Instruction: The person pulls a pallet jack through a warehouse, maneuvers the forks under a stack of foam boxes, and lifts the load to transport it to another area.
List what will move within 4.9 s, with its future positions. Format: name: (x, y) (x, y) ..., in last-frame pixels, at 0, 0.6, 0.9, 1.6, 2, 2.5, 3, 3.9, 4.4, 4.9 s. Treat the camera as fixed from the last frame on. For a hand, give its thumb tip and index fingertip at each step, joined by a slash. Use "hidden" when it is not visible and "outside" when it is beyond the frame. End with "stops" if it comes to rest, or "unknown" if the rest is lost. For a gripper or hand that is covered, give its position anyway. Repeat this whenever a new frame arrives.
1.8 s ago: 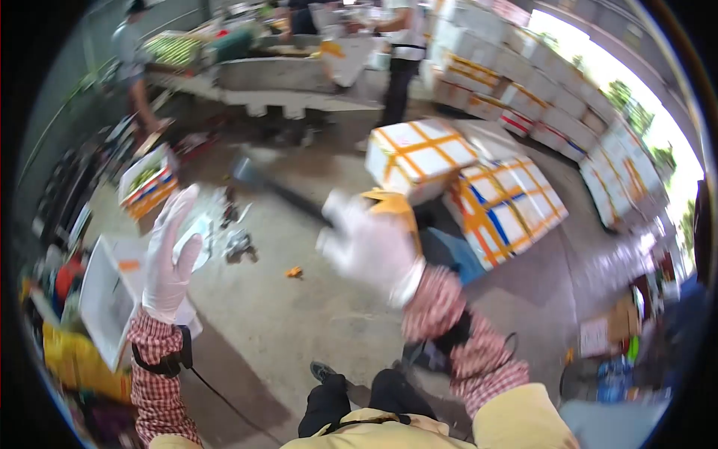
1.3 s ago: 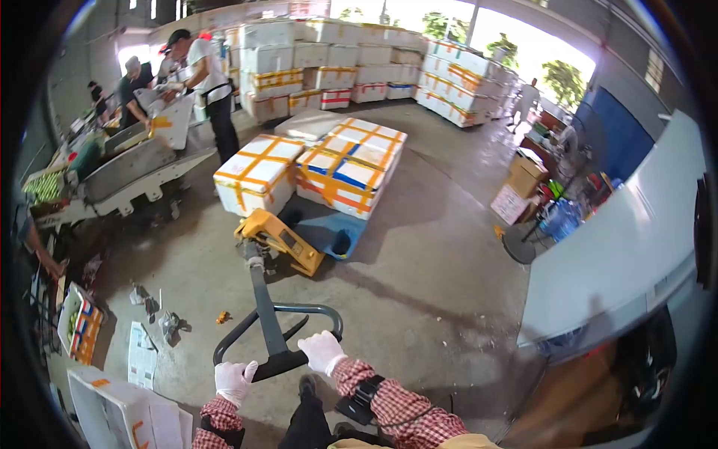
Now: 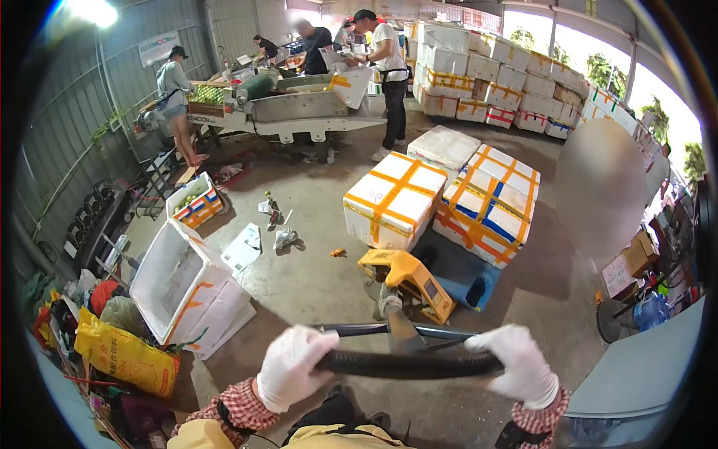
yellow pallet jack with black handle: (398, 281) (425, 166) (426, 161) (408, 194) (423, 224) (452, 243) (464, 245) (454, 251) (406, 251) (435, 231)
blue pallet loaded with taped white foam boxes: (449, 202) (443, 123) (440, 118) (421, 131) (444, 163) (468, 190) (462, 192) (450, 220) (394, 219) (440, 195)
left hand: (328, 364)/(334, 345) (394, 150)/(393, 139) (401, 151)/(405, 137) (406, 155)/(409, 137) (434, 179)/(437, 169) (461, 190)/(461, 186) (490, 201)/(487, 197) (447, 252)/(446, 247) (376, 256)/(373, 238) (418, 216)/(415, 210)
right hand: (473, 371)/(477, 345) (517, 200)/(516, 206) (525, 214)/(521, 219) (515, 240)/(523, 234) (503, 261)/(514, 261) (503, 262)/(508, 265) (535, 247)/(535, 248) (477, 301)/(482, 293) (409, 293)/(415, 296) (447, 279)/(453, 281)

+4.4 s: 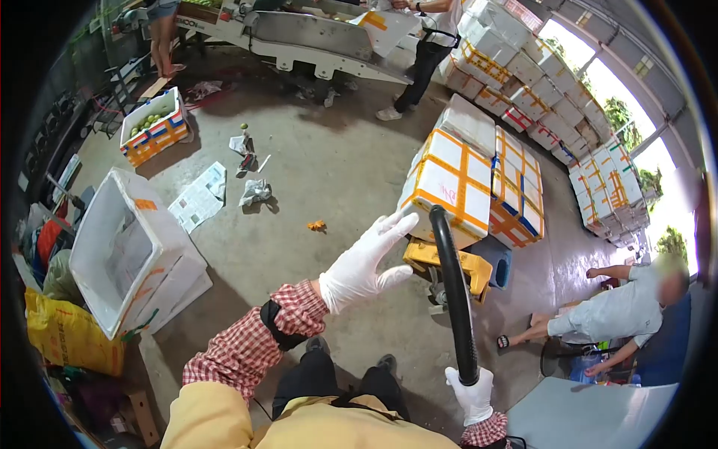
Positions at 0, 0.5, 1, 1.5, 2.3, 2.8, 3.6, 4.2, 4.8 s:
yellow pallet jack with black handle: (451, 269) (597, 250) (633, 185) (615, 186) (631, 255) (621, 260) (609, 235) (607, 213) (605, 196)
blue pallet loaded with taped white foam boxes: (477, 185) (611, 171) (628, 145) (613, 148) (627, 206) (616, 219) (604, 208) (604, 195) (604, 186)
left hand: (410, 276)/(414, 218) (570, 197)/(575, 178) (600, 131)/(601, 127) (624, 173)/(623, 164) (644, 236)/(644, 232) (638, 242)/(639, 239) (619, 217)/(620, 215) unknown
right hand: (446, 372)/(454, 377) (591, 371)/(595, 373) (651, 234)/(654, 240) (639, 276)/(649, 278) (653, 294)/(655, 294) (646, 287)/(646, 286) (627, 252)/(628, 252) unknown

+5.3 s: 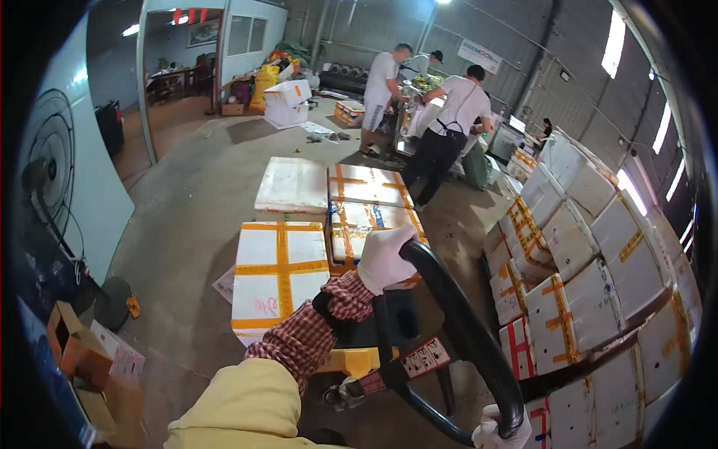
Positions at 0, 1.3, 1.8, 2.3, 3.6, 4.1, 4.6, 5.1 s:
yellow pallet jack with black handle: (357, 365) (460, 214) (401, 177) (361, 153) (298, 125) (290, 195) (299, 293) hidden
blue pallet loaded with taped white foam boxes: (325, 236) (438, 160) (393, 125) (364, 118) (310, 162) stops
left hand: (424, 251)/(414, 241) (444, 188)/(445, 178) (339, 139)/(339, 131) (298, 116)/(298, 108) (292, 129)/(293, 121) (285, 201)/(278, 190) (313, 325)/(286, 322) unknown
right hand: (486, 415)/(494, 407) (461, 166)/(458, 158) (395, 132)/(394, 127) (365, 116)/(363, 111) (359, 135)/(357, 136) (367, 211)/(364, 207) (333, 293)/(335, 289) unknown

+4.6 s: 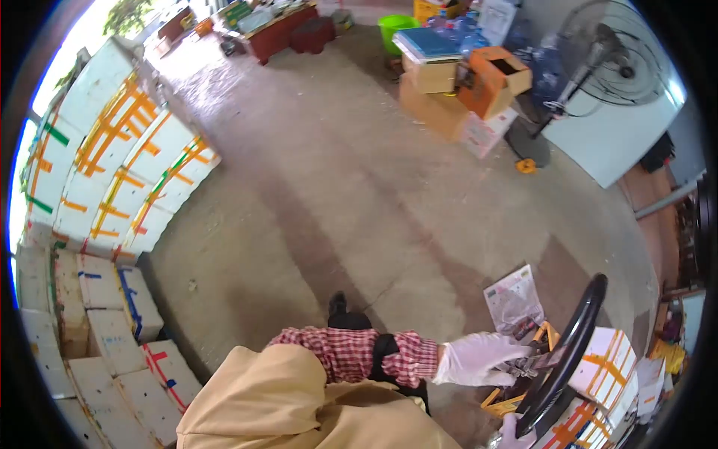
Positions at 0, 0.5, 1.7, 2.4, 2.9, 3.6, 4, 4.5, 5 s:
yellow pallet jack with black handle: (533, 376) hidden (102, 288) (76, 284) (66, 275) (120, 322) (139, 402) outside outside

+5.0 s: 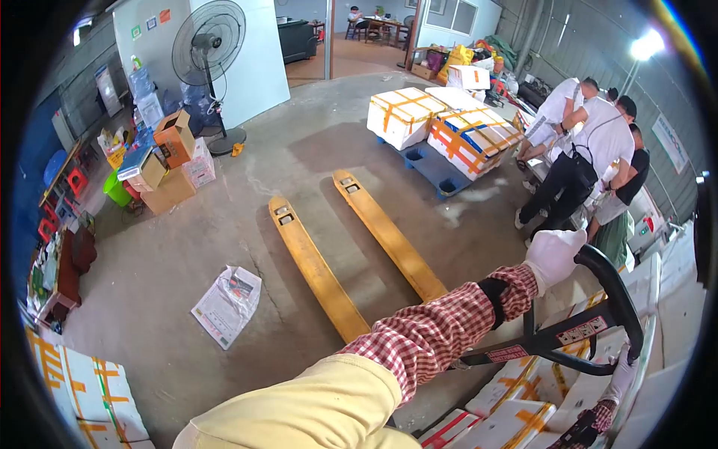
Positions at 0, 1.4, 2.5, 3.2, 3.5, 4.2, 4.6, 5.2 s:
yellow pallet jack with black handle: (421, 292) (482, 145) (414, 77) (450, 100) (463, 99) (422, 112) (394, 132) (401, 87)
left hand: (576, 251)/(574, 243) (512, 96)/(513, 89) (430, 60)/(428, 52) (421, 81)/(422, 75) (430, 74)/(434, 65) (430, 70)/(427, 60) (437, 61)/(435, 59) (418, 46)/(418, 42)
right hand: (627, 344)/(626, 343) (529, 98)/(528, 96) (477, 72)/(475, 70) (499, 112)/(498, 111) (504, 100)/(499, 96) (510, 112)/(513, 109) (513, 95)/(513, 94) (458, 52)/(457, 52)

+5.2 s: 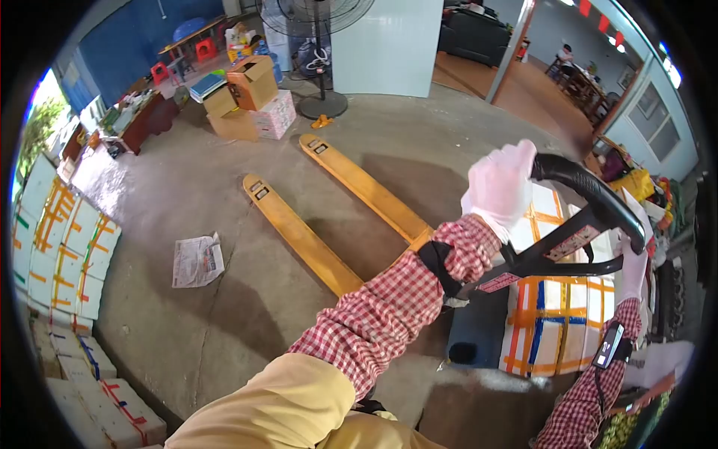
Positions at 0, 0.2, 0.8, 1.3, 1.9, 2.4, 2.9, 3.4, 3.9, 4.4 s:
yellow pallet jack with black handle: (409, 241) (426, 190) (483, 137) (496, 121) (448, 87) (445, 101) (482, 75) (529, 54) (554, 66) (561, 83)
left hand: (523, 172)/(524, 161) (515, 114)/(517, 103) (498, 53)/(496, 45) (498, 49)/(496, 42) (495, 38)/(494, 36) (496, 40)/(495, 37) (503, 49)/(502, 42) (517, 50)/(513, 44) (576, 91)/(577, 85) (582, 112)/(581, 108)
right hand: (625, 237)/(623, 234) (610, 183)/(608, 179) (572, 100)/(569, 97) (566, 89)/(564, 85) (551, 68)/(551, 69) (556, 74)/(554, 73) (544, 66)/(542, 64) (532, 51)/(530, 44) (550, 64)/(550, 62) (558, 84)/(559, 84)

